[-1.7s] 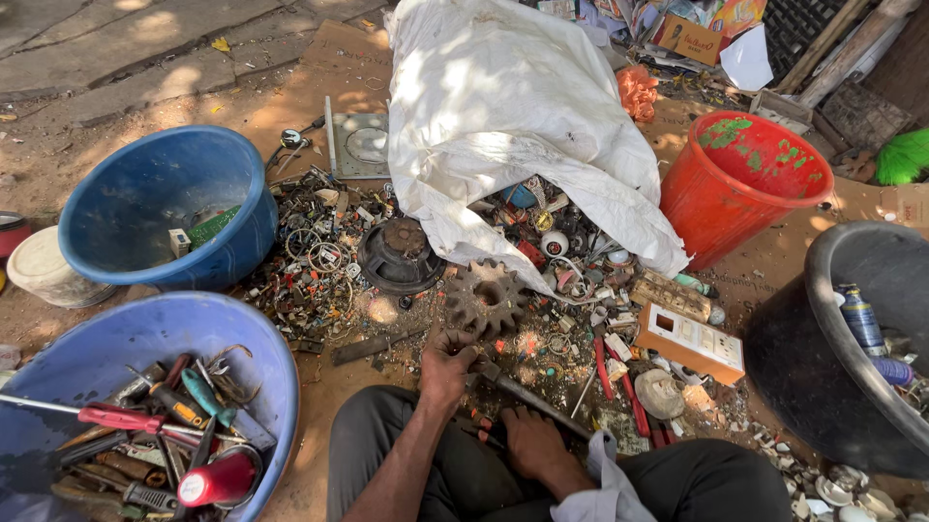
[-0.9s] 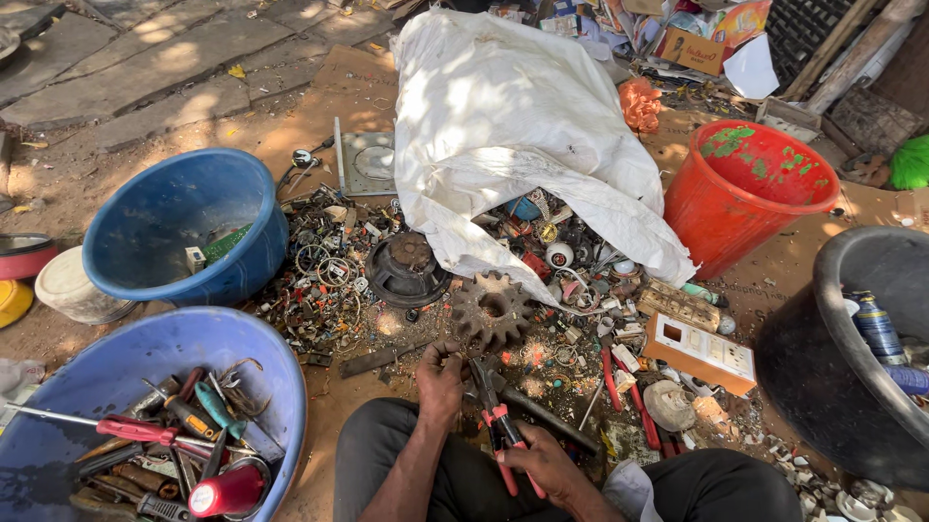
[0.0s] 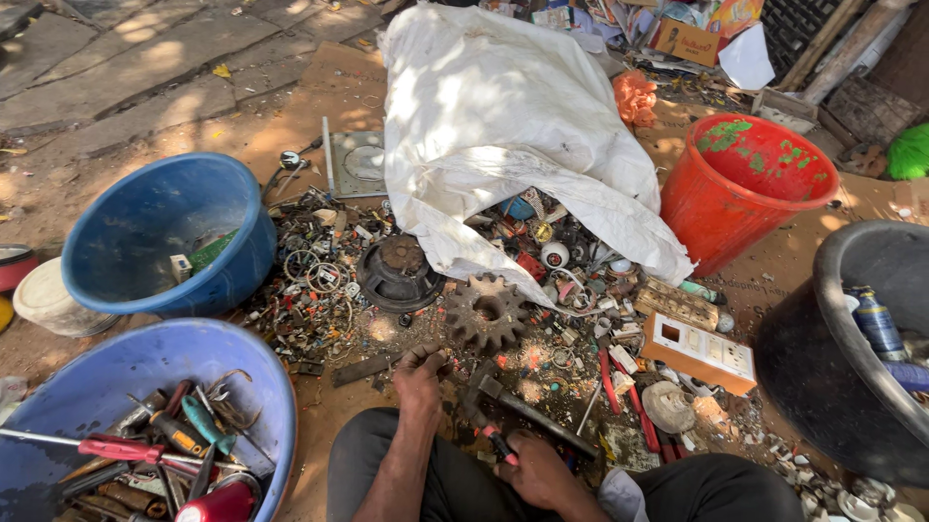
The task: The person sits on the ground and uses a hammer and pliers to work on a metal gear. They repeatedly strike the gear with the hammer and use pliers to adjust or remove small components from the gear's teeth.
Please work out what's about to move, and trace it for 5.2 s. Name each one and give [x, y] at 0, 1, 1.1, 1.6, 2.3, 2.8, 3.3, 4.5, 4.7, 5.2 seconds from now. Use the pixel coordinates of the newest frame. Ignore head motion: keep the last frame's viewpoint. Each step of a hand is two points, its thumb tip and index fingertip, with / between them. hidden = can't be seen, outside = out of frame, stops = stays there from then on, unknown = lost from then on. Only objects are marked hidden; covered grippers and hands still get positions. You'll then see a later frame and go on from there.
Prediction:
metal-handled hammer: [534, 415] [534, 415] [534, 415] [534, 415] [534, 415] [497, 403] [519, 344] [505, 324] [492, 328] [490, 326]
pliers with red and black handles: [491, 434] [487, 452] stops
left hand: [441, 352]/[438, 346] [494, 356]/[494, 351] [490, 359]/[489, 354] [487, 360]/[485, 355] [498, 363]/[501, 355] [452, 340]/[449, 334] [454, 333]/[453, 325] [452, 334]/[451, 325] [452, 332]/[447, 322] [451, 329]/[446, 319]
right hand: [498, 470]/[507, 450] [687, 333]/[678, 327] [600, 352]/[597, 350] [554, 354]/[568, 358] [522, 369]/[528, 362] [502, 430]/[513, 421] [519, 378]/[531, 370] [507, 357]/[515, 338] [500, 360]/[510, 355] [501, 366]/[510, 359]

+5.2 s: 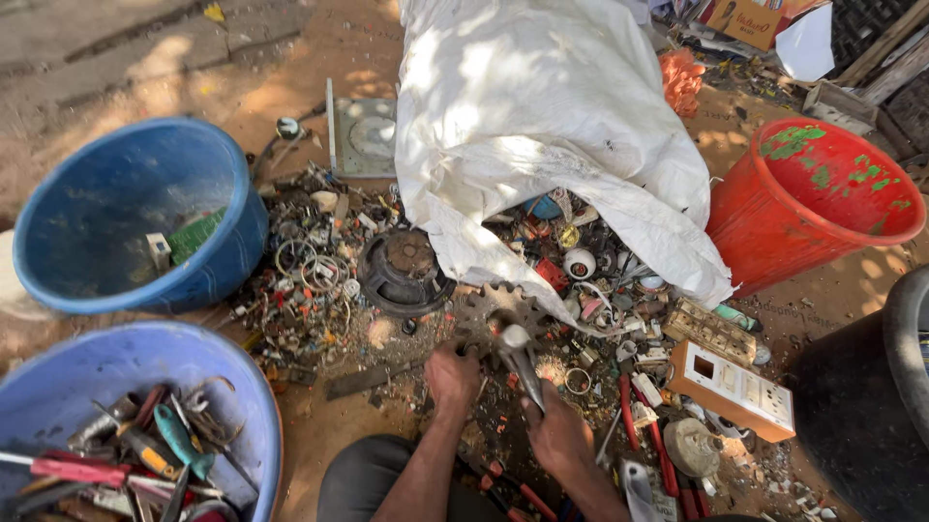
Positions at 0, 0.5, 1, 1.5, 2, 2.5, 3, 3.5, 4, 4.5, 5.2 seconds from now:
metal-handled hammer: [530, 380] [520, 466] [525, 495] [523, 487] stops
pliers with red and black handles: [498, 480] [498, 480] [498, 480] [499, 488] [524, 449] [512, 443] [516, 438] [514, 435] [523, 457] [567, 422] [534, 437]
left hand: [471, 353]/[465, 340] [480, 371]/[487, 359] [504, 401]/[500, 399] [476, 378]/[476, 365] [471, 377]/[469, 371] [479, 381]/[474, 376] [479, 379]/[481, 369] [465, 382]/[473, 381] [494, 379]/[499, 376] [518, 401]/[521, 397] [437, 364]/[469, 350]
right hand: [526, 403]/[536, 393] [516, 460]/[525, 442] [494, 505]/[507, 509] [506, 518]/[508, 513] [524, 499]/[512, 469] [509, 492]/[504, 481] [502, 466]/[518, 460] [508, 460]/[524, 446] [537, 487]/[522, 489] [541, 448]/[546, 454] [532, 482]/[533, 477]

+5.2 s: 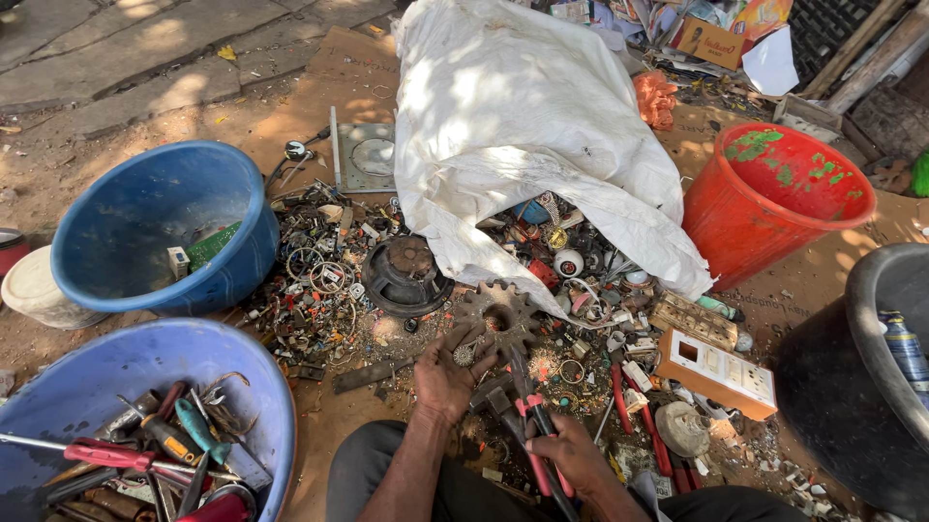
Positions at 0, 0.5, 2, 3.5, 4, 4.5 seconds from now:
pliers with red and black handles: [530, 405] [512, 423] [516, 472] stops
small brass ring: hidden hidden [585, 349] [553, 394] [552, 388] [557, 387]
left hand: [440, 336]/[468, 324] [474, 363]/[473, 325] [490, 351]/[482, 332] [550, 402]/[552, 397] [546, 397]/[550, 389] [543, 395]/[545, 375]
right hand: [529, 445]/[530, 441] [522, 464]/[517, 452] [581, 345]/[577, 342] [556, 409]/[559, 390] [562, 397]/[560, 385] [570, 390]/[562, 379]

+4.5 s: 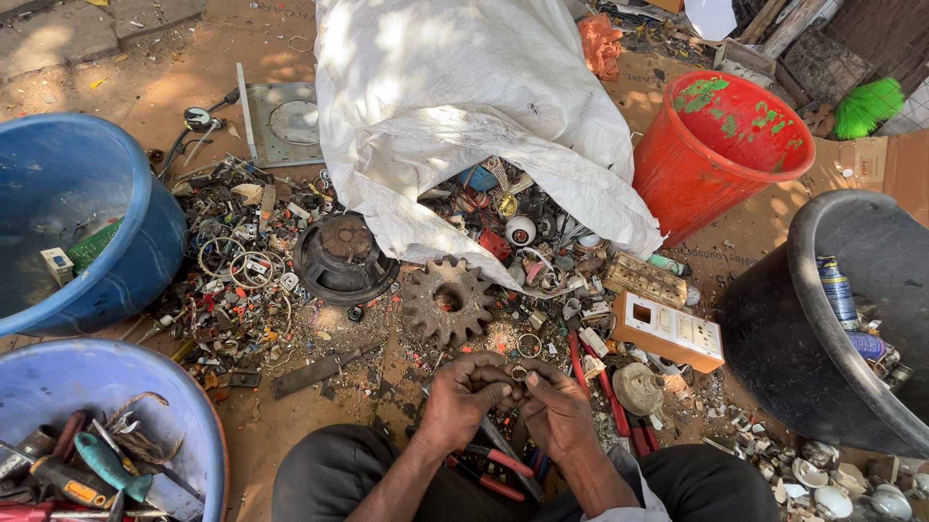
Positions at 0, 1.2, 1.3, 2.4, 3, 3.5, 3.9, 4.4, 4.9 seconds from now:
left hand: [504, 386]/[505, 363] [499, 380]/[505, 378] [498, 376]/[506, 379] [497, 376]/[508, 373] [495, 377]/[506, 374] [499, 377]/[510, 375] [501, 373]/[509, 383] [501, 374]/[510, 387] [504, 388]/[497, 364]
right hand: [532, 376]/[523, 365] [511, 390]/[508, 366] [513, 389]/[510, 368] [506, 393]/[511, 373] [507, 392]/[512, 376] [520, 381]/[519, 368] stops

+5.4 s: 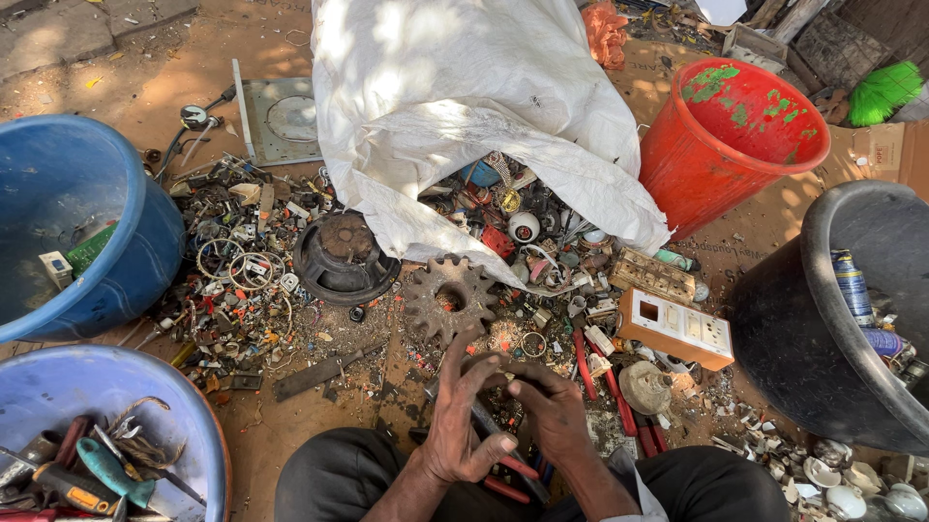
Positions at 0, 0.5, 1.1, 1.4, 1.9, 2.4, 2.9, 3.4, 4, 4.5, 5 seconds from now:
small brass ring: [509, 380] [488, 395] [488, 397] [490, 389] [489, 397] [489, 396] [492, 392] [492, 391] [499, 389] stops
left hand: [508, 434]/[492, 354] [474, 416]/[488, 336] [462, 400]/[487, 333] [412, 364]/[466, 316] [415, 362]/[484, 328] [423, 368]/[482, 327] [459, 410]/[492, 332] [455, 411]/[481, 330] [534, 475]/[528, 368] [513, 472]/[483, 357] [531, 480]/[508, 369]
right hand: [513, 386]/[507, 370] [498, 405]/[493, 386] [497, 409]/[492, 389] [491, 408]/[496, 374] [500, 412]/[497, 390] [497, 409]/[493, 391] [500, 403]/[499, 382] [500, 402]/[507, 375] [524, 382]/[522, 370] [514, 399]/[515, 366] [519, 387]/[520, 371]

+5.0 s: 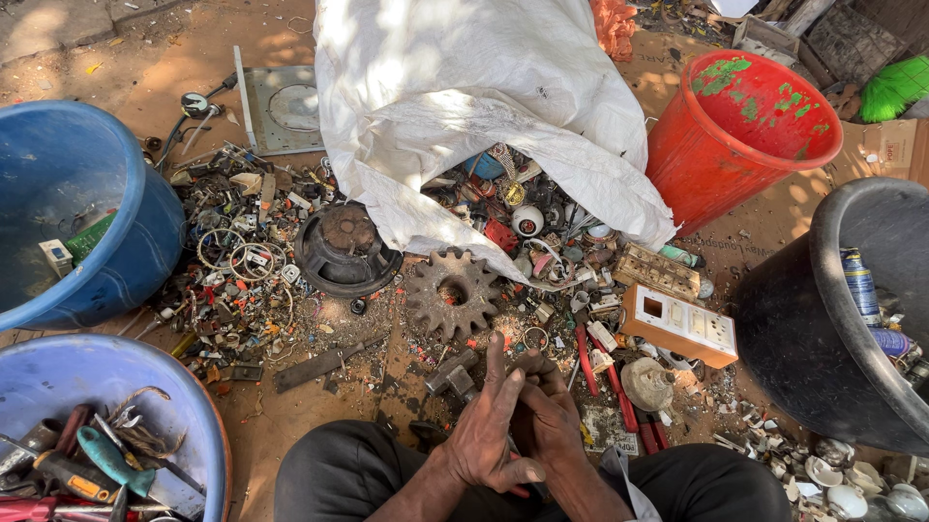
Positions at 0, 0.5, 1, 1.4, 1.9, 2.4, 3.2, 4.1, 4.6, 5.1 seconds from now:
metal-handled hammer: [466, 387] [466, 387] [466, 387] [466, 387] [466, 387] [466, 387] [466, 387] [476, 413] [500, 349] [485, 353]
small brass ring: [509, 384] [509, 384] [509, 385] [504, 383] [520, 365] [509, 369] [511, 365] hidden hidden hidden
left hand: [535, 477]/[512, 365] [519, 448]/[495, 348] [485, 421]/[467, 325] [470, 407]/[455, 314] [454, 336]/[455, 321] [499, 370]/[506, 356] [504, 373]/[506, 365] [421, 334]/[417, 324] [428, 331]/[421, 320] [423, 332]/[429, 310]
right hand: [522, 383]/[523, 367] [535, 367]/[526, 360] [529, 374]/[524, 362] [518, 389]/[519, 363] [526, 371]/[520, 357] [523, 375]/[518, 356] [527, 366]/[509, 364] [467, 423]/[478, 419] [492, 374]/[506, 360] [481, 380]/[495, 366]

